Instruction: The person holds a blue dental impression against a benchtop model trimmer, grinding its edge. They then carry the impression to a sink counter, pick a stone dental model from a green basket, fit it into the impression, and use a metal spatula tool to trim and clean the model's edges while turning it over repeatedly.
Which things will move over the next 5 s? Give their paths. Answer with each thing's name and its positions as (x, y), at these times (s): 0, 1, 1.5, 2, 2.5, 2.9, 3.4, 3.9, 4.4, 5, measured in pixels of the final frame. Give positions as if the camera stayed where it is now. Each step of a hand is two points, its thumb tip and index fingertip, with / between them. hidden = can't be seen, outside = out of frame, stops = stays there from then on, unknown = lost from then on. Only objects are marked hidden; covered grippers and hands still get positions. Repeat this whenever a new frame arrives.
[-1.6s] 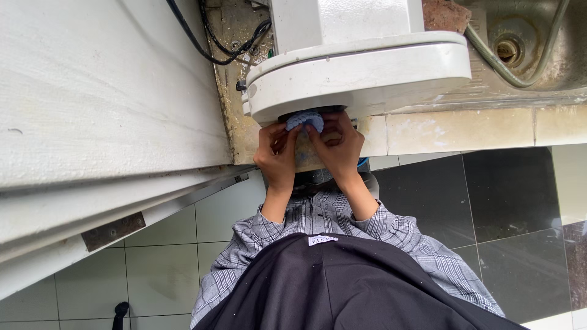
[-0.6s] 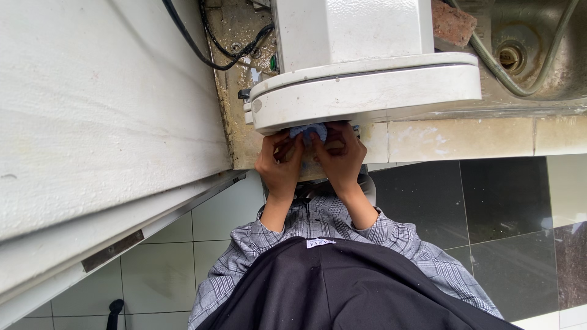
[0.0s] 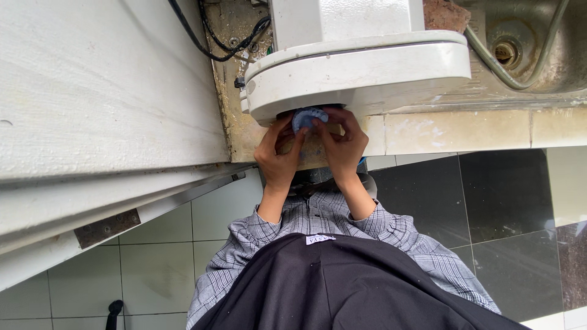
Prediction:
left hand: (304, 129)/(290, 117) (296, 128)/(283, 124) (299, 129)/(286, 124) (299, 125)/(283, 123) (296, 126)/(282, 119) (298, 130)/(286, 119) (302, 134)/(293, 137) (303, 134)/(304, 120) (312, 131)/(289, 120) (317, 139)/(297, 107)
right hand: (319, 122)/(327, 109) (315, 122)/(321, 112) (312, 122)/(318, 112) (307, 116)/(313, 111) (312, 120)/(316, 107) (314, 119)/(317, 106) (319, 123)/(318, 106) (322, 124)/(320, 106) (316, 122)/(317, 107) (315, 113)/(319, 108)

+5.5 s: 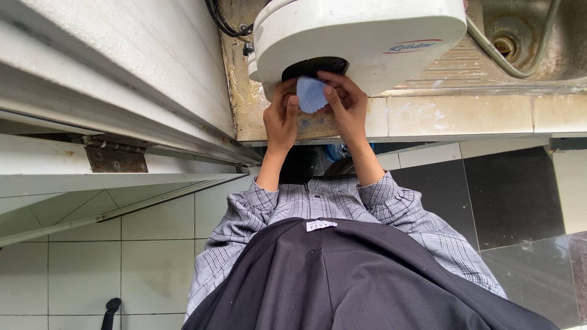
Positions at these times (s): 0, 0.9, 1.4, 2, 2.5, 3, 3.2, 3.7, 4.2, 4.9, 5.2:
blue dental model: (311, 93) (308, 88) (308, 82) (308, 82) (308, 83) (309, 82) (309, 82) (308, 81) (306, 78) (309, 83) (319, 83)
left hand: (297, 96)/(296, 82) (303, 96)/(302, 90) (300, 86)/(301, 89) (301, 88)/(300, 91) (301, 86)/(300, 90) (301, 85)/(300, 89) (301, 85)/(300, 88) (299, 85)/(299, 87) (298, 80)/(300, 84) (302, 92)/(295, 70) (302, 90)/(311, 72)
right hand: (325, 87)/(320, 74) (319, 93)/(317, 89) (316, 86)/(316, 86) (318, 86)/(317, 85) (318, 86)/(317, 85) (318, 86)/(317, 85) (318, 86)/(317, 84) (317, 84)/(316, 82) (315, 81)/(314, 79) (320, 87)/(320, 75) (335, 82)/(329, 71)

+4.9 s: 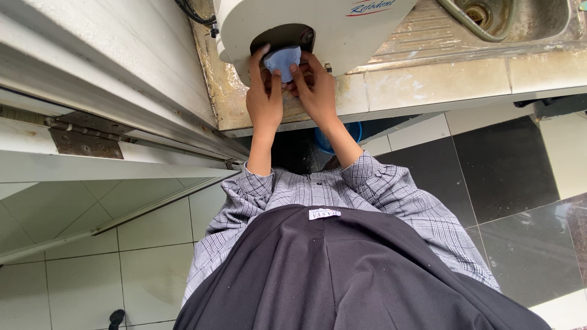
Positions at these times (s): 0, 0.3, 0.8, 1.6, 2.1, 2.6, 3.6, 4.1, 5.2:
blue dental model: (283, 62) (292, 62) (300, 68) (308, 71) (303, 82) (308, 73) (326, 81) (450, 52) (302, 81)
left hand: (277, 73)/(267, 51) (276, 70)/(283, 51) (285, 84)/(281, 80) (277, 66)/(288, 78) (293, 71)/(291, 80) (275, 78)/(284, 66) (323, 77)/(317, 65) (446, 40)/(441, 34) outside
right hand: (293, 65)/(294, 54) (308, 59)/(303, 50) (318, 58)/(304, 51) (322, 59)/(306, 58) (313, 64)/(298, 64) (324, 60)/(310, 52) (330, 88)/(330, 67) (442, 52)/(442, 43) (322, 77)/(303, 65)

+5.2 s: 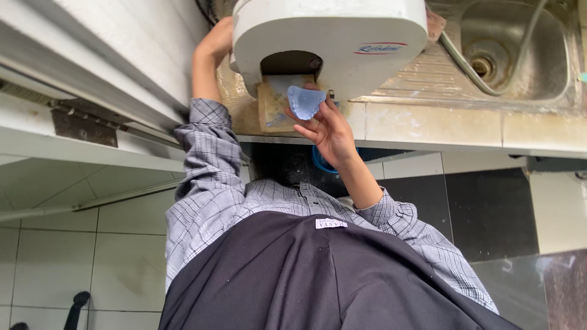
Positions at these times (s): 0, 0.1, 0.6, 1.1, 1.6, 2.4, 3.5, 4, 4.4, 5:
blue dental model: (305, 102) (310, 101) (335, 109) (340, 108) (530, 125) outside outside (568, 126) (513, 174) (446, 162)
left hand: (259, 9)/(267, 13) (261, 12)/(266, 12) (264, 15)/(268, 12) outside (475, 140)/(470, 133) unknown
right hand: (324, 102)/(309, 86) (331, 102)/(313, 89) (359, 110)/(326, 103) (368, 109)/(339, 95) (562, 135)/(539, 112) outside outside outside/(576, 109) (535, 172)/(515, 156) (502, 159)/(492, 139)

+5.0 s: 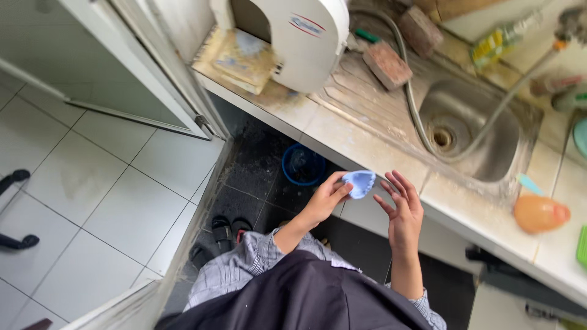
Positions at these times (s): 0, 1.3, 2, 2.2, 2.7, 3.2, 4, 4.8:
blue dental model: (360, 183) (562, 263) (554, 275) (579, 279) outside outside outside (582, 256)
left hand: (349, 187)/(353, 180) (584, 232)/(576, 227) outside outside outside outside/(583, 223) outside (535, 234)/(571, 223)
right hand: (396, 190)/(397, 172) (572, 270)/(574, 269) (562, 283)/(560, 283) (585, 287)/(586, 287) outside outside outside (574, 257)/outside

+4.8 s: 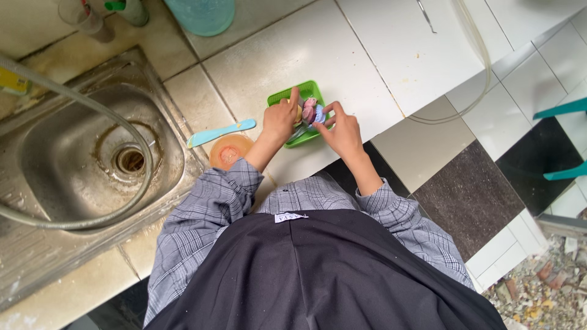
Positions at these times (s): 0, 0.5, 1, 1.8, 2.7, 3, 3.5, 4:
blue dental model: (318, 115) (297, 128) (295, 128) hidden (298, 121) (298, 121) hidden hidden
yellow stone dental model on tray: (287, 120) (270, 129) (262, 117) (276, 123) (274, 136) (274, 137) (274, 128) (271, 132)
green plastic basket: (298, 114) (277, 123) stops
left hand: (291, 121)/(294, 86) (274, 137)/(270, 120) (268, 129)/(254, 114) (268, 128)/(260, 105) (256, 133)/(266, 125) (254, 134)/(265, 128) (246, 126)/(265, 114) (249, 133)/(263, 117)
right hand: (314, 125)/(326, 113) (299, 130)/(305, 120) (300, 127)/(297, 119) (300, 126)/(288, 113) (296, 125)/(278, 121) (295, 127)/(277, 124) (292, 131)/(284, 117) (294, 132)/(284, 117)

